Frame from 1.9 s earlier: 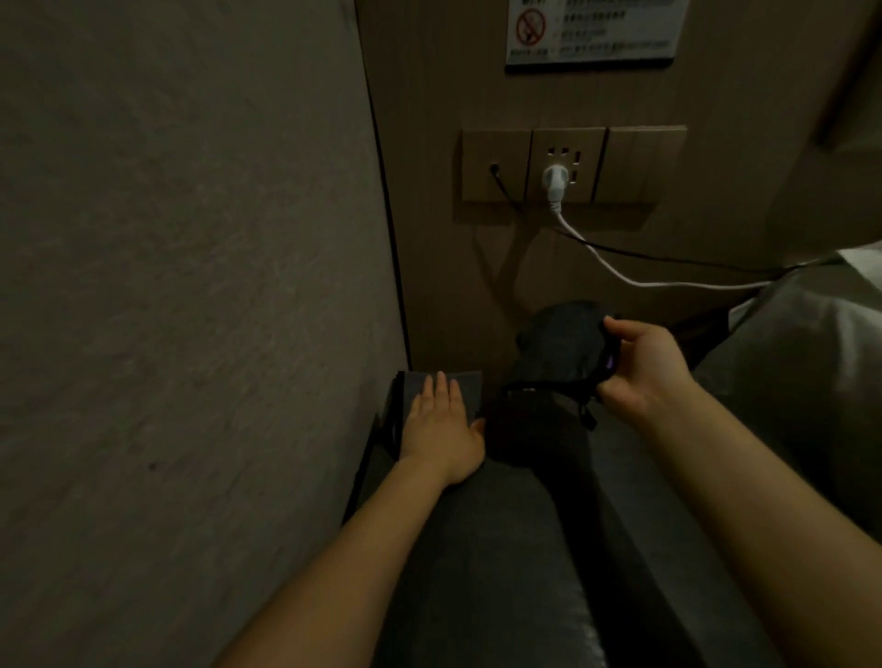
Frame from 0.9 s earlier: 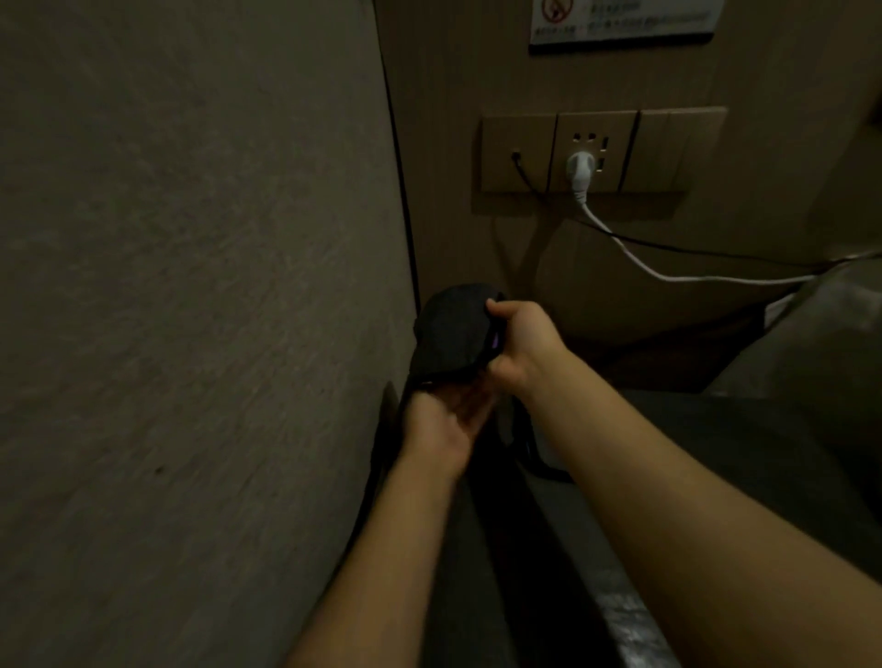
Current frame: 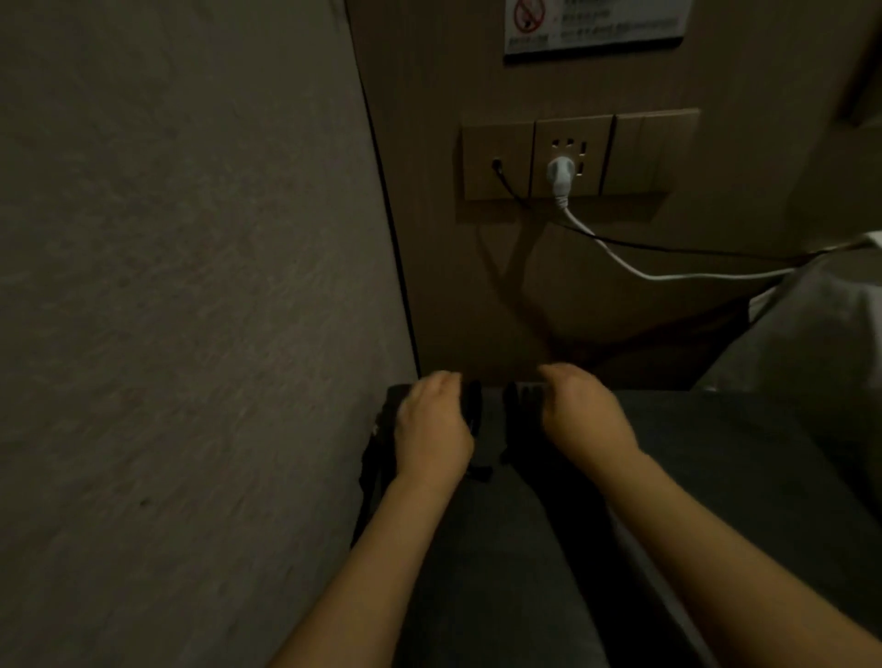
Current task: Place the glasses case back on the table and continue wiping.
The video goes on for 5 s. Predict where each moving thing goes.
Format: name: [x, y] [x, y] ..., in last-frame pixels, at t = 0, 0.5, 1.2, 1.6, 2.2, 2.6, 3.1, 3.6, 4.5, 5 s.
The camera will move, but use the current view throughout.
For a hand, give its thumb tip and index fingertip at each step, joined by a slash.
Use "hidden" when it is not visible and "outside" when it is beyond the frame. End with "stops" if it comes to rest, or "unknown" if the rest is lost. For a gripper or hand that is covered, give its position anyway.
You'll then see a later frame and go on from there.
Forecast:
gray wiping cloth: [551, 416] [588, 409] [777, 410] [847, 418] [875, 484] [819, 516] [665, 559] [521, 598] [453, 560] [471, 550]
left hand: [448, 404]/[452, 362] [522, 451]/[523, 391] [652, 450]/[656, 385] [734, 457]/[729, 395] [763, 523]/[759, 447] [716, 546]/[711, 462] [595, 561]/[591, 476] [492, 589]/[484, 494] [417, 560]/[404, 490] [415, 585]/[403, 529]
right hand: [550, 388]/[536, 378] [537, 434]/[519, 391] [669, 425]/[653, 382] [748, 436]/[731, 392] [773, 500]/[767, 441] [726, 517]/[720, 454] [598, 535]/[595, 475] [496, 559]/[488, 491] [429, 569]/[420, 509] [445, 573]/[430, 507]

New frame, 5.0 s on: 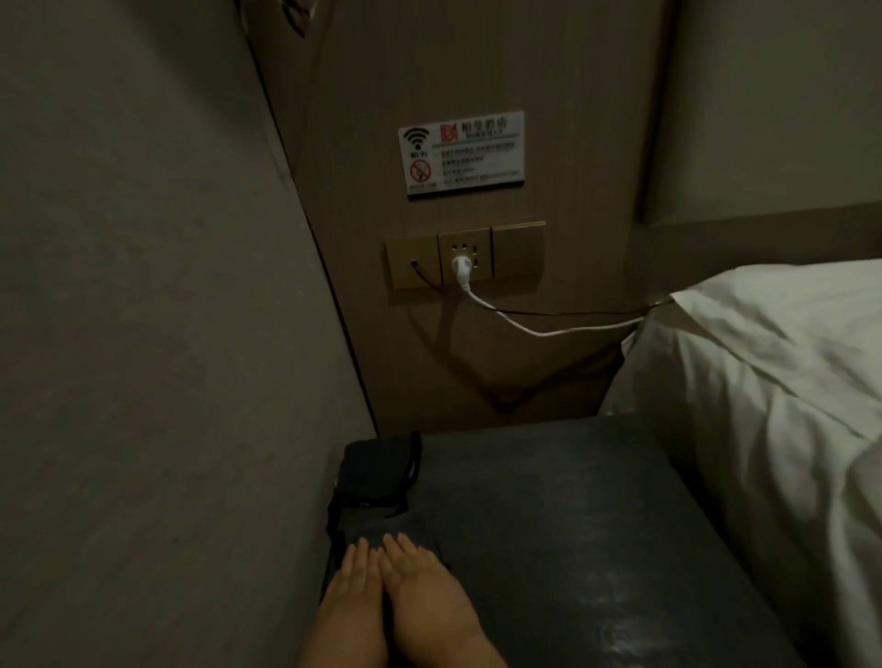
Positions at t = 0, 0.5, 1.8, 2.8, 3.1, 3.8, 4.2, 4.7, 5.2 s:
gray wiping cloth: [389, 539] [456, 536] [658, 528] [548, 596] [462, 586] [351, 629] [387, 650] [485, 632] [604, 598]
left hand: [372, 600]/[363, 561] [444, 595]/[441, 525] [671, 588]/[642, 519] [551, 664]/[528, 581] [462, 656]/[444, 578] outside/[334, 628] outside/[369, 646] outside/[471, 625] outside/[590, 590]
right hand: [393, 583]/[380, 535] [467, 573]/[445, 527] [674, 580]/[652, 527] [542, 642]/[534, 576] [458, 633]/[453, 571] outside/[339, 619] outside/[376, 644] outside outside/[593, 645]

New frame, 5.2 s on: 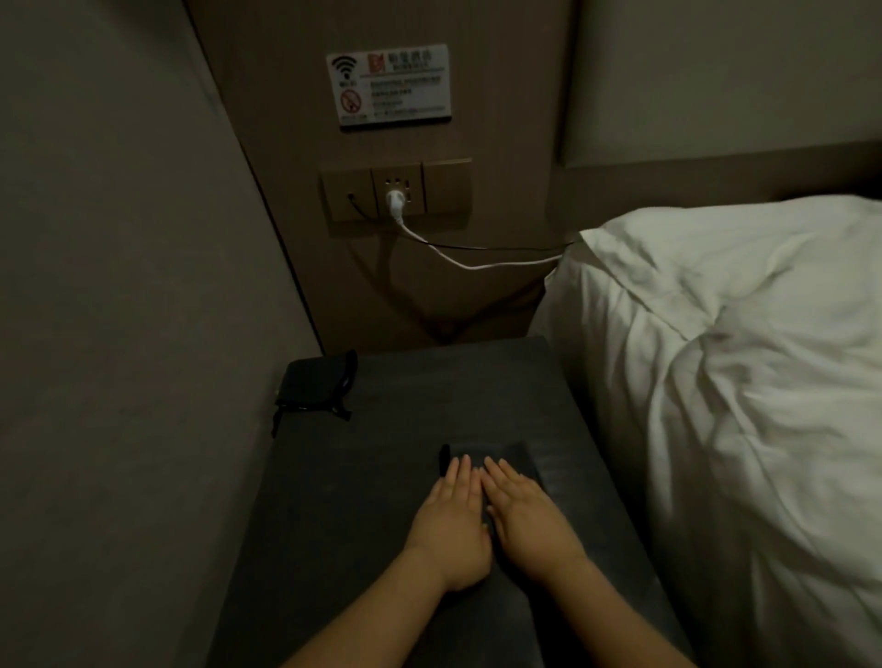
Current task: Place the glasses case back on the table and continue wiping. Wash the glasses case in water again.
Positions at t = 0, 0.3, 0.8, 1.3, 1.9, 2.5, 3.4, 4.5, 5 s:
gray wiping cloth: [487, 466] [536, 462] [562, 479] [576, 512] [502, 565] [336, 576] [297, 627] [597, 584] [632, 606]
left hand: [489, 513]/[477, 460] [535, 506]/[521, 454] [563, 530]/[550, 471] [568, 571]/[558, 503] [488, 631]/[483, 551] [321, 652]/[318, 571] outside/[279, 619] [595, 661]/[591, 570] outside/[631, 593]
right hand: [487, 522]/[479, 501] [541, 509]/[536, 491] [564, 522]/[559, 482] [572, 564]/[571, 529] [492, 607]/[493, 544] [329, 620]/[328, 560] outside outside/[594, 591] outside/[638, 620]

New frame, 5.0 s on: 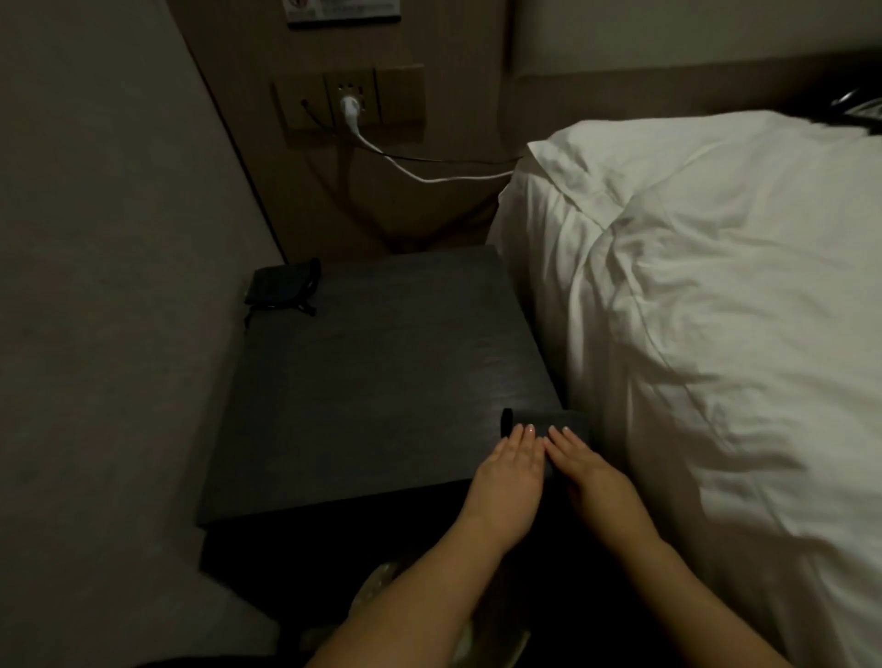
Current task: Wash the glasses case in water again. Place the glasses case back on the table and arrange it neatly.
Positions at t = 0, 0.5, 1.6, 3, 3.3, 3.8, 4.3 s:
gray wiping cloth: [543, 431] [465, 541] [412, 488] [354, 288] stops
left hand: [529, 467]/[541, 419] [443, 559]/[473, 517] [411, 477]/[412, 492] [321, 265]/[316, 260] [321, 252]/[317, 247] [324, 258]/[319, 254] [347, 277]/[343, 258]
right hand: [574, 490]/[548, 445] [475, 530]/[451, 514] [431, 468]/[412, 463] [370, 271]/[366, 269] [373, 267]/[371, 265] [364, 262]/[367, 247] [357, 279]/[357, 262]

